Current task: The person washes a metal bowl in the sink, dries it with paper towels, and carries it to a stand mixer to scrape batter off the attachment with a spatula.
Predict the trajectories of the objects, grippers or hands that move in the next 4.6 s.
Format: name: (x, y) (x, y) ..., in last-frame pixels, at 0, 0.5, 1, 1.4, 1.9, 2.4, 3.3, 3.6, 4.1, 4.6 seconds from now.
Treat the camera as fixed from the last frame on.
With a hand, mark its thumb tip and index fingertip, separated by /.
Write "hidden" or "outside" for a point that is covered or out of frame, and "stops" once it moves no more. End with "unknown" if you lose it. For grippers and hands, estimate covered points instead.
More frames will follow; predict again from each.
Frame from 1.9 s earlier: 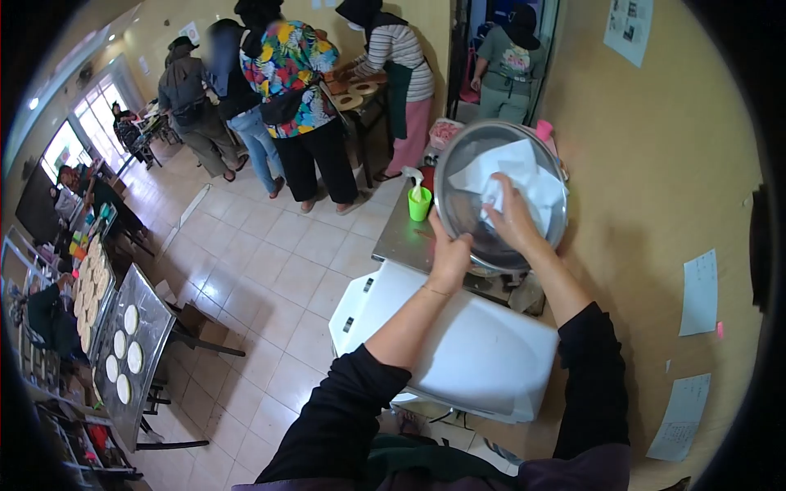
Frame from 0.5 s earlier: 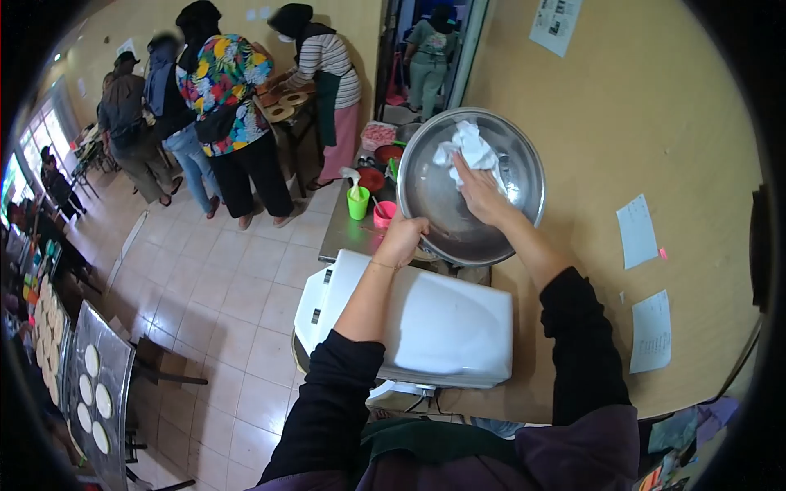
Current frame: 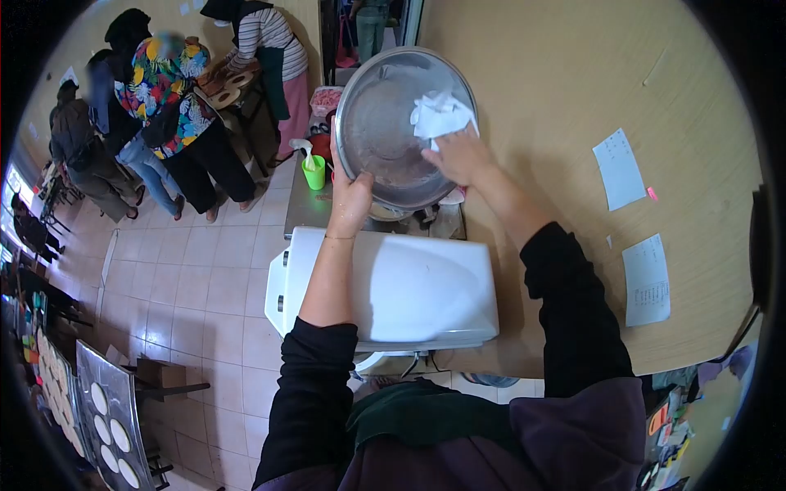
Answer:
stainless steel bowl: (405, 128) (416, 121) (414, 122) (424, 131) (434, 143) (444, 138) (464, 154) (444, 144) (444, 146) (451, 142)
white paper towel: (442, 118) (442, 135) (442, 152) (447, 137) (455, 157) (439, 138) (402, 99) (503, 87) (453, 110) (490, 121)
left hand: (369, 174)/(342, 127) (358, 153)/(361, 142) (348, 147)/(346, 132) (362, 147)/(359, 136) (365, 147)/(366, 135) (367, 155)/(388, 152) (415, 172)/(398, 145) (409, 177)/(388, 137) (394, 175)/(378, 135) (404, 173)/(388, 131)
right hand: (429, 149)/(431, 130) (377, 167)/(356, 158) (440, 185)/(441, 183) (459, 157)/(450, 144) (470, 151)/(458, 137) (388, 174)/(378, 153) (420, 127)/(395, 105) (492, 106)/(493, 76) (446, 131)/(432, 112) (488, 136)/(478, 118)

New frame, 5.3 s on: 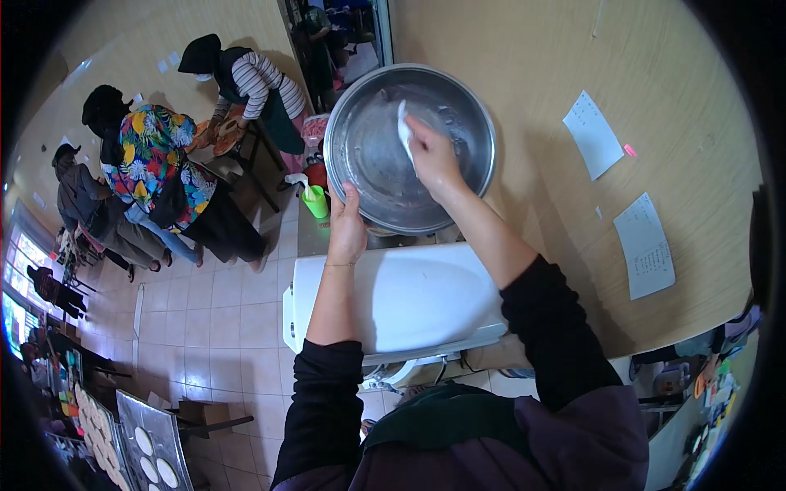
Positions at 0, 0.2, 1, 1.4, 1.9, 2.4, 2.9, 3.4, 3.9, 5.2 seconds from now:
stainless steel bowl: (410, 149) (423, 157) (382, 142) (491, 356) (536, 444) (618, 452) (656, 389) (674, 328) (667, 281) (670, 221)
white paper towel: (405, 130) (419, 149) (487, 257) hidden hidden hidden hidden hidden hidden hidden
left hand: (346, 181)/(343, 164) (347, 184)/(353, 169) (330, 190)/(318, 174) (416, 361)/(413, 311) (500, 455)/(510, 431) (591, 446)/(597, 431) (633, 385)/(637, 366) (656, 331)/(653, 313) (666, 302)/(657, 289) (670, 249)/(667, 234)
right hand: (406, 144)/(397, 122) (375, 144)/(373, 105) (475, 259)/(479, 230) (587, 397)/(555, 375) (571, 453)/(550, 438) (621, 480)/(615, 465) (674, 424)/(663, 409) (689, 348)/(682, 344) (682, 278)/(676, 280) (640, 184)/(640, 181)

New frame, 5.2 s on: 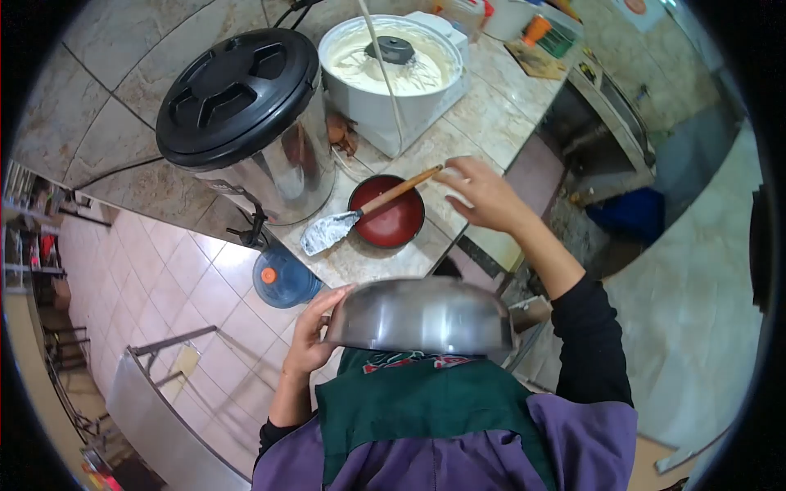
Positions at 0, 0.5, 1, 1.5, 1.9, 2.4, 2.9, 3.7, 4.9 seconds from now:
stainless steel bowl: (420, 317) (493, 274) (480, 241) (497, 177) (473, 168) stops
white paper towel: hidden hidden (428, 157) (568, 71) (558, 32) (492, 22) (508, 10) outside hidden
wooden-handled spatula: (368, 207) (359, 214) (370, 203) (533, 50) (508, 25) (463, 30) (484, 34) (514, 17) (493, 31)
left hand: (343, 331)/(343, 291) (434, 312)/(425, 263) (427, 302)/(417, 246) (463, 206)/(440, 184) (450, 200)/(430, 189) (460, 201)/(436, 196) (451, 209)/(421, 204) (460, 206)/(427, 205) (460, 205)/(427, 202)
right hand: (453, 196)/(441, 177) (412, 191)/(400, 179) (436, 181)/(425, 172) (568, 89)/(563, 81) (555, 46)/(551, 32) (501, 31)/(491, 22) (523, 30)/(509, 25) (547, 1)/outside (527, 12)/(518, 21)

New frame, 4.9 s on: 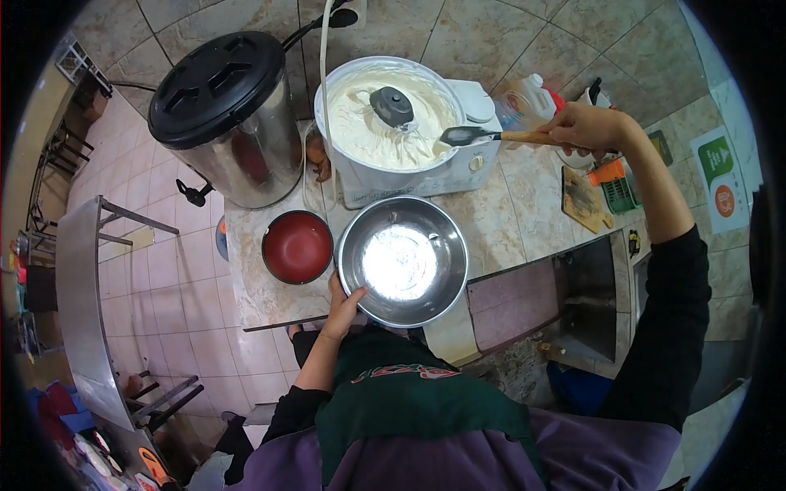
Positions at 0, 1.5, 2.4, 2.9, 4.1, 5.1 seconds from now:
white paper towel: hidden hidden (518, 114) (525, 158) hidden hidden
wooden-handled spatula: (497, 136) (546, 133) (466, 96) (474, 132) (476, 83) (437, 76)
right hand: (558, 133)/(546, 140) (603, 159)/(590, 140) (528, 130)/(518, 110) (532, 164)/(527, 151) (523, 78)/(515, 72) (482, 65)/(478, 62)

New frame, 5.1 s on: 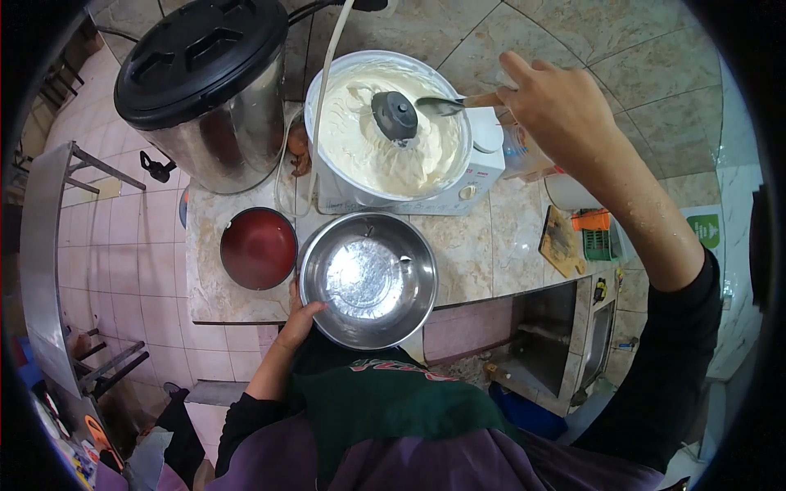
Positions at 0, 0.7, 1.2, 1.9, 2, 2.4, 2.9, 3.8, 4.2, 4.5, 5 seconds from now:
white paper towel: hidden hidden (519, 103) (549, 164) (537, 177) (526, 210) (516, 123) (450, 85) (450, 31) (392, 69) (436, 42)
wooden-handled spatula: (464, 103) (411, 50) (475, 118) (483, 129) (478, 141) (477, 155) (453, 100) (386, 119) (390, 58) (360, 107) (389, 81)
right hand: (522, 108)/(517, 102) (484, 37)/(456, 27) (529, 118)/(514, 108) (553, 188)/(539, 153) (538, 201)/(529, 169) (514, 222)/(511, 194) (514, 137)/(502, 116) (464, 97)/(440, 94) (469, 45)/(437, 36) (404, 97)/(404, 84) (449, 62)/(434, 60)

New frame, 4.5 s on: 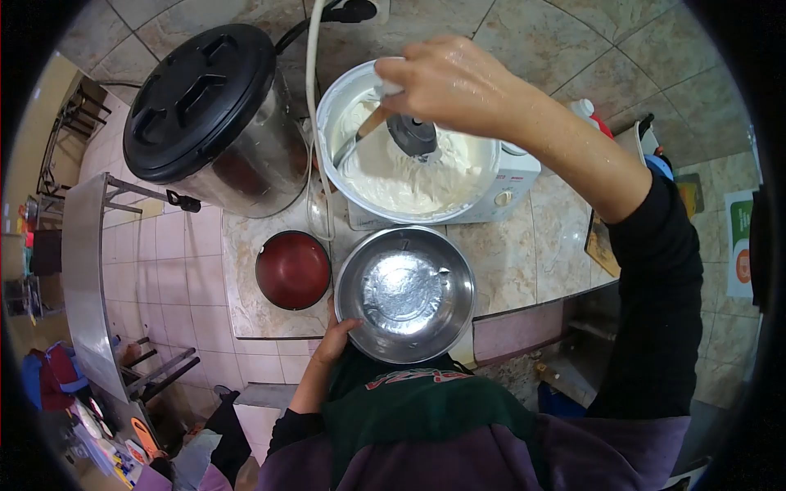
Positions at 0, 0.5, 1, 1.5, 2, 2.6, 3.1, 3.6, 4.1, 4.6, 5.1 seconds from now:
white paper towel: (388, 87) (428, 48) (447, 172) (434, 144) (516, 168) (555, 105) (586, 109) (570, 119) (583, 170) (623, 157) (639, 138)
wooden-handled spatula: (360, 135) (383, 103) (406, 186) (397, 175) (457, 200) (494, 158) (515, 146) (500, 128) (517, 163) (548, 166) (566, 159)
right hand: (406, 117)/(404, 101) (447, 70)/(432, 69) (474, 171)/(460, 157) (467, 157)/(480, 151) (523, 191)/(513, 172) (565, 132)/(545, 125) (600, 127)/(585, 119) (594, 140)/(563, 119) (604, 193)/(571, 170) (647, 180)/(610, 160) (666, 162)/(628, 146)

